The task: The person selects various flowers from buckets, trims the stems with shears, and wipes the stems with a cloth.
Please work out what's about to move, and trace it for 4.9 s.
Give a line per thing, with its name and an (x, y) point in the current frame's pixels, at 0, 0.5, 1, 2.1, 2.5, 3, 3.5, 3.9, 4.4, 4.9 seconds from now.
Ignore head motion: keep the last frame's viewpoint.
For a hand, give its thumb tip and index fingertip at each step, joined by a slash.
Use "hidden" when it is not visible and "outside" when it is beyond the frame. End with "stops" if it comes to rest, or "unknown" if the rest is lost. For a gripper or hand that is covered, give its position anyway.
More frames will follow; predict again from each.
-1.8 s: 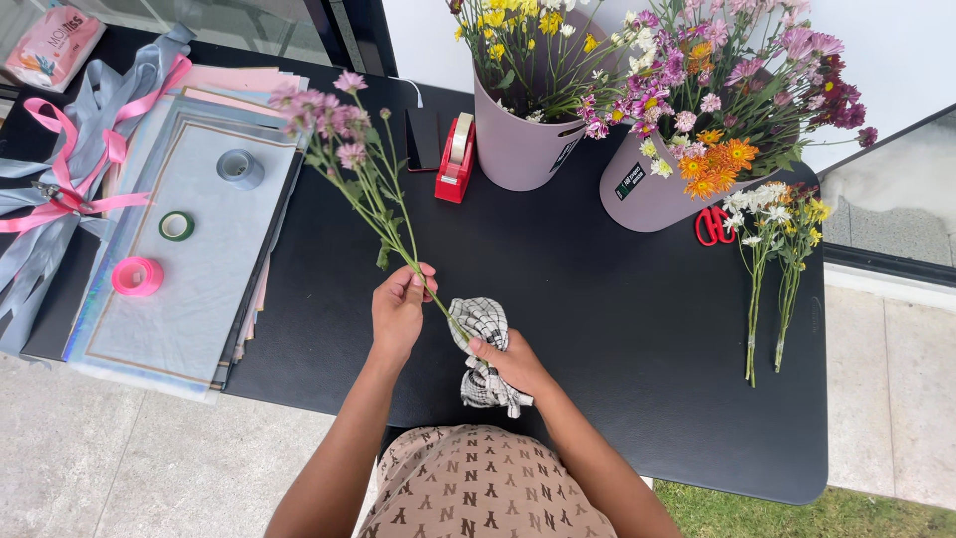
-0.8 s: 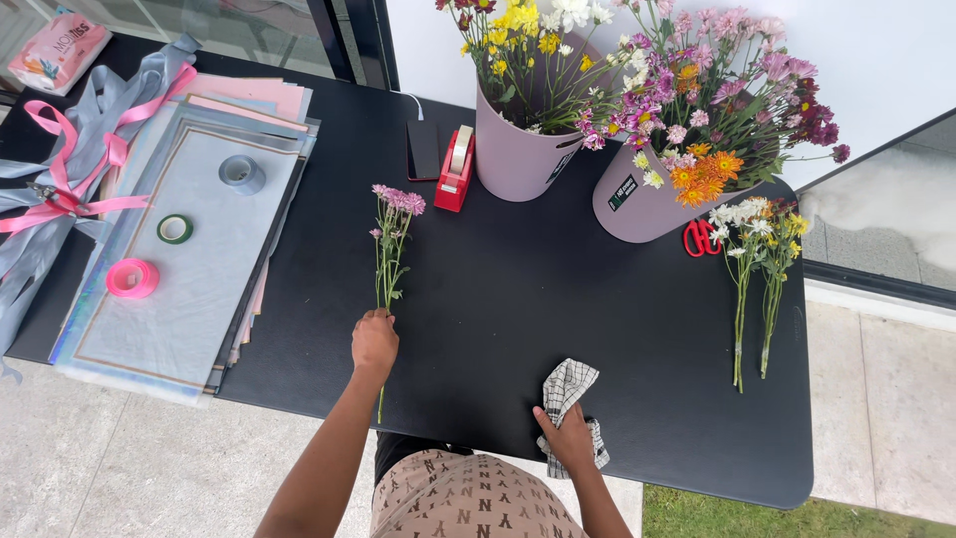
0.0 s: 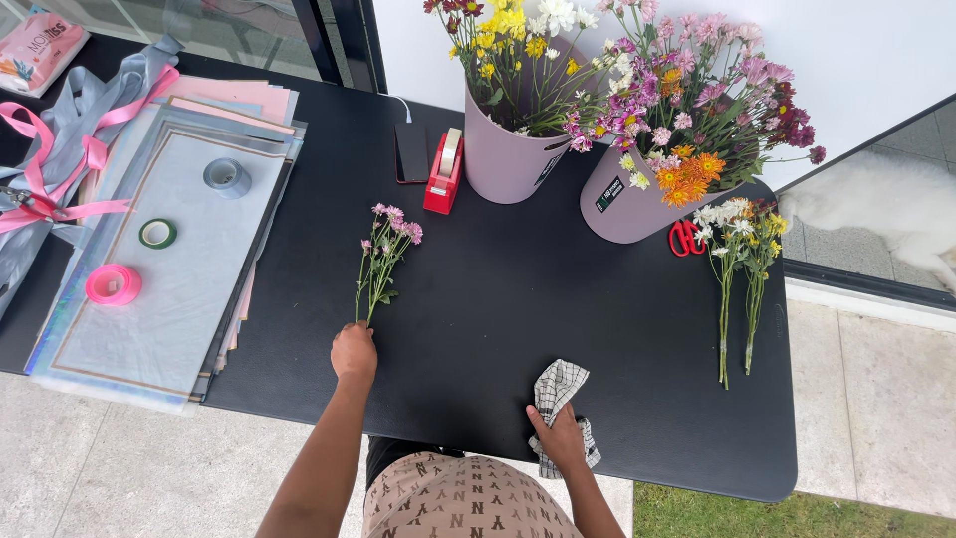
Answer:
white checkered cloth: (562, 411) (561, 411) (547, 385) (524, 324) stops
left hand: (369, 332)/(365, 336) (373, 342)/(370, 337) (334, 383)/(333, 380) (370, 347)/(372, 347) (383, 339)/(384, 341) (479, 328)/(477, 328) (630, 278)/(631, 278) (740, 198)/(742, 197) (772, 144)/(766, 128) (748, 149)/(734, 141)
right hand: (529, 408)/(558, 402) (529, 405)/(565, 401) (516, 388)/(545, 373) (437, 409)/(435, 408) (459, 393)/(455, 391) (543, 379)/(539, 381) (621, 351)/(612, 351) (689, 287)/(681, 283) (772, 183)/(776, 167) (766, 156)/(769, 138)

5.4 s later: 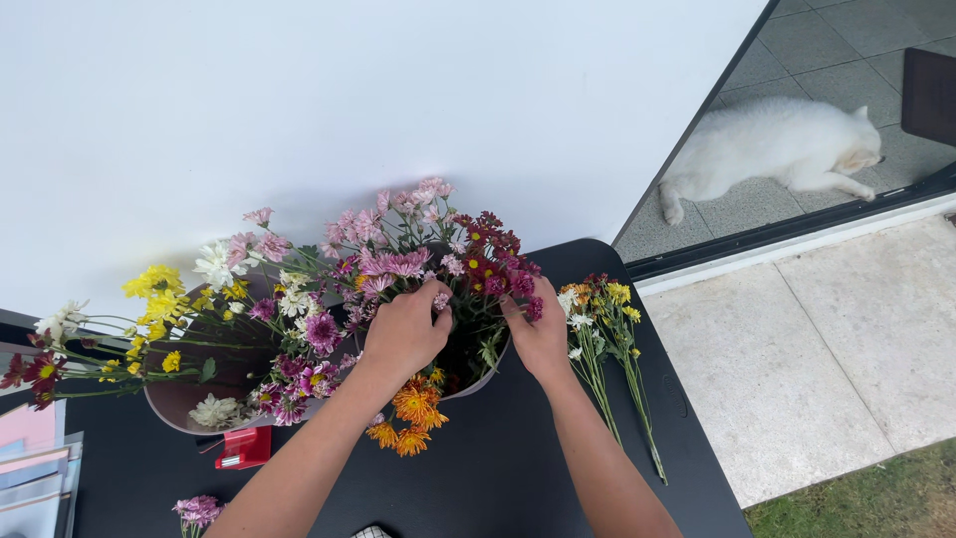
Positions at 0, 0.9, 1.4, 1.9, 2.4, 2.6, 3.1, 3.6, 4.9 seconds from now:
dark red chrysanthemum stem: (487, 257) (487, 257) (487, 257) (487, 257) (494, 259) (479, 232) (530, 183) (520, 160) (502, 198)
left hand: (446, 314)/(448, 300) (459, 316)/(460, 298) (436, 312)/(431, 321) (412, 367)/(416, 366) (415, 390)/(416, 377) (416, 387)/(418, 375) (426, 376)/(430, 370) (432, 282)/(432, 247) (461, 272)/(445, 258)
right hand: (508, 293)/(507, 275) (497, 321)/(501, 310) (514, 343)/(510, 338) (512, 325)/(518, 317) (463, 309)/(473, 308) (458, 298)/(472, 299) (490, 252)/(494, 259) (485, 247)/(480, 251) (503, 265)/(517, 254)

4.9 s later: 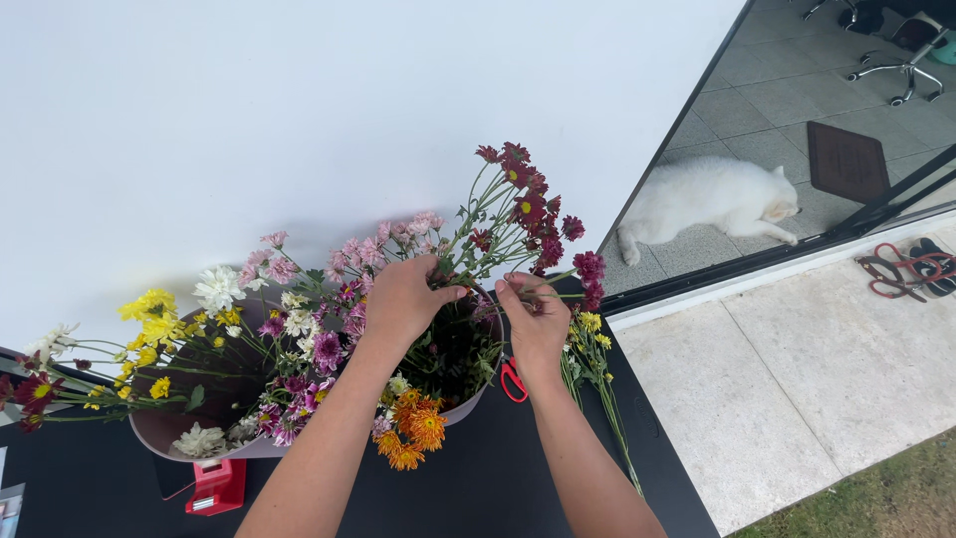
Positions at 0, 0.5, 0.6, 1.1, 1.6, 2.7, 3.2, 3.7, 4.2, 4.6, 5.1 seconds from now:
dark red chrysanthemum stem: (496, 227) (484, 213) (490, 213) (438, 158) (261, 184) outside outside outside outside outside outside
left hand: (462, 291)/(445, 279) (460, 283)/(438, 279) (466, 284)/(441, 280) (462, 249)/(439, 247) (418, 308)/(390, 288) outside outside outside outside outside outside
right hand: (498, 285)/(510, 276) (504, 295)/(515, 294) (497, 293)/(507, 290) (466, 357)/(482, 318) (511, 409)/(534, 362) outside outside outside outside outside outside

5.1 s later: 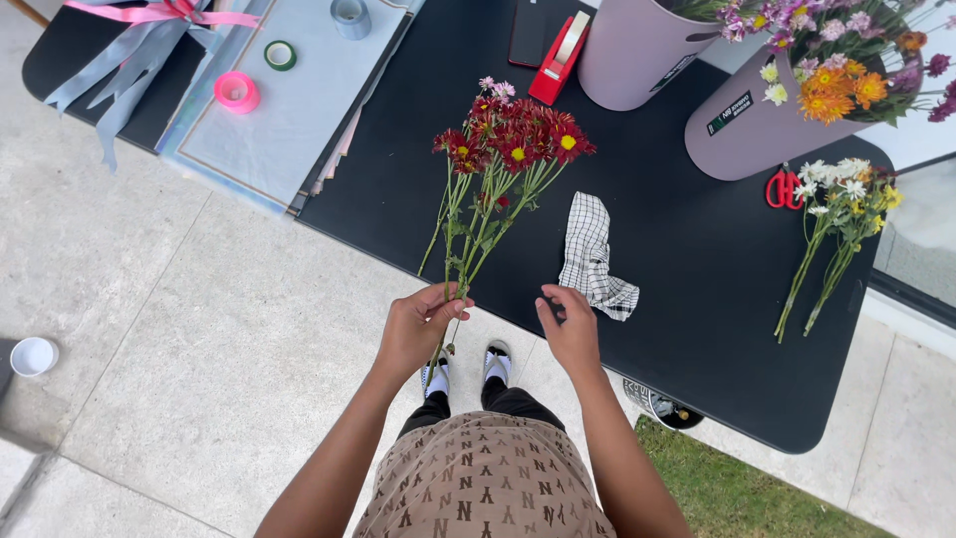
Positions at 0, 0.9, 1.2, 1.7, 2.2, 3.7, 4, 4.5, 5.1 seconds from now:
white checkered cloth: (595, 260) (588, 260) (587, 259) (492, 267) (296, 307) (318, 342) (333, 343) (364, 322) (324, 308)
dark red chrysanthemum stem: (490, 206) (303, 230) (224, 241) (149, 190) (195, 176) (119, 213) (124, 222) (131, 213) (186, 204)
left hand: (462, 305)/(464, 286) (368, 323)/(357, 308) (298, 321)/(290, 308) (237, 272)/(244, 259) (288, 255)/(297, 244) (246, 261)/(251, 252) (225, 256)/(240, 246) (226, 256)/(241, 255) (294, 260)/(287, 261)
right hand: (539, 302)/(543, 288) (561, 281)/(573, 262) (561, 263)/(588, 240) (492, 259)/(495, 242) (285, 268)/(276, 249) (299, 305)/(295, 314) (317, 308)/(313, 319) (353, 290)/(357, 280) (298, 304)/(325, 271)

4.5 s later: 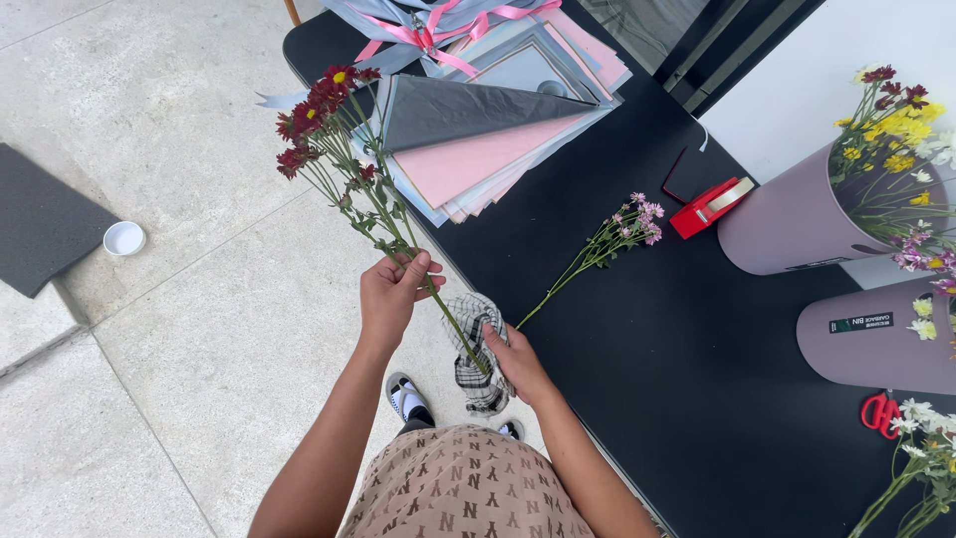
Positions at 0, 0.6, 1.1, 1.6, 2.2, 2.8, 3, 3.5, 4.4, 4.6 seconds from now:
white checkered cloth: (480, 354) (471, 330) (476, 306) (471, 293) (473, 341) (505, 323) (481, 307) (476, 340) stops
dark red chrysanthemum stem: (366, 187) (412, 199) (428, 192) (397, 191) (342, 171) (357, 161) (408, 169) (447, 176) (458, 176) (455, 175)
left hand: (427, 253)/(429, 256) (470, 280)/(453, 275) (479, 289)/(469, 272) (469, 280)/(459, 263) (412, 250)/(418, 236) (416, 252)/(428, 239) (452, 262)/(462, 249) (473, 265)/(484, 257) (480, 258)/(470, 254) (487, 262)/(473, 256)
right hand: (488, 324)/(485, 315) (458, 318)/(479, 298) (459, 319)/(469, 307) (459, 320)/(471, 297) (467, 343)/(482, 329) (508, 315)/(506, 317) (479, 309)/(479, 305) (475, 313)/(466, 310) (476, 323)/(472, 302) (478, 326)/(476, 303)

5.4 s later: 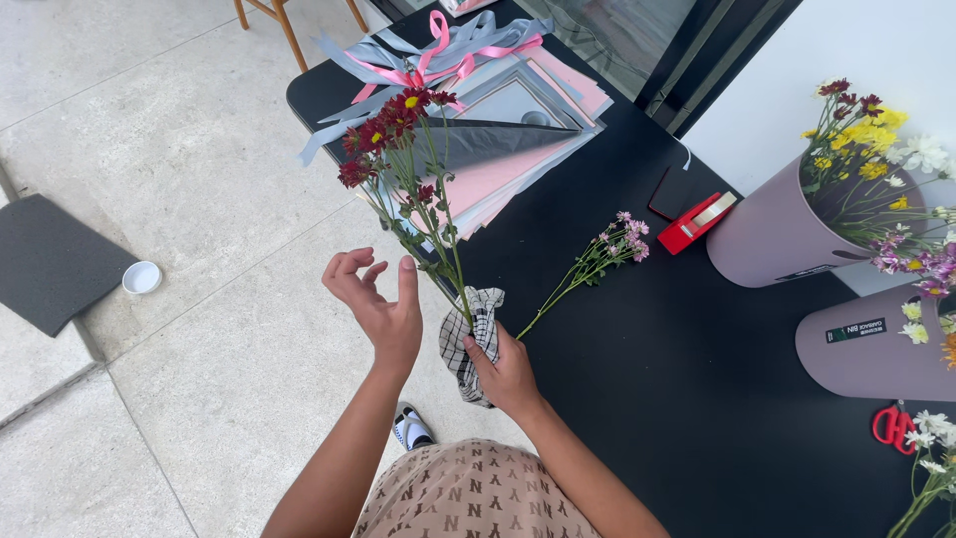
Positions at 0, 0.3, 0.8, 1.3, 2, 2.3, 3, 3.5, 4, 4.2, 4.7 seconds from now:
white checkered cloth: (469, 344) (467, 343) (463, 348) (465, 350) (468, 352) (467, 349) (470, 358) (472, 376) (471, 375) (469, 376) (478, 379)
dark red chrysanthemum stem: (421, 202) (407, 203) (399, 211) (391, 211) (397, 212) (395, 210) (423, 201) (425, 211) (432, 209) (423, 211) (441, 217)
left hand: (408, 256)/(379, 251) (430, 245)/(418, 248) (445, 243)/(429, 249) (418, 238)/(411, 238) (402, 236)/(374, 225) (400, 233)/(354, 209) (390, 237)/(378, 229) (456, 310)/(476, 286) (448, 279)/(443, 282) (438, 272)/(442, 279) (472, 312)/(477, 283)

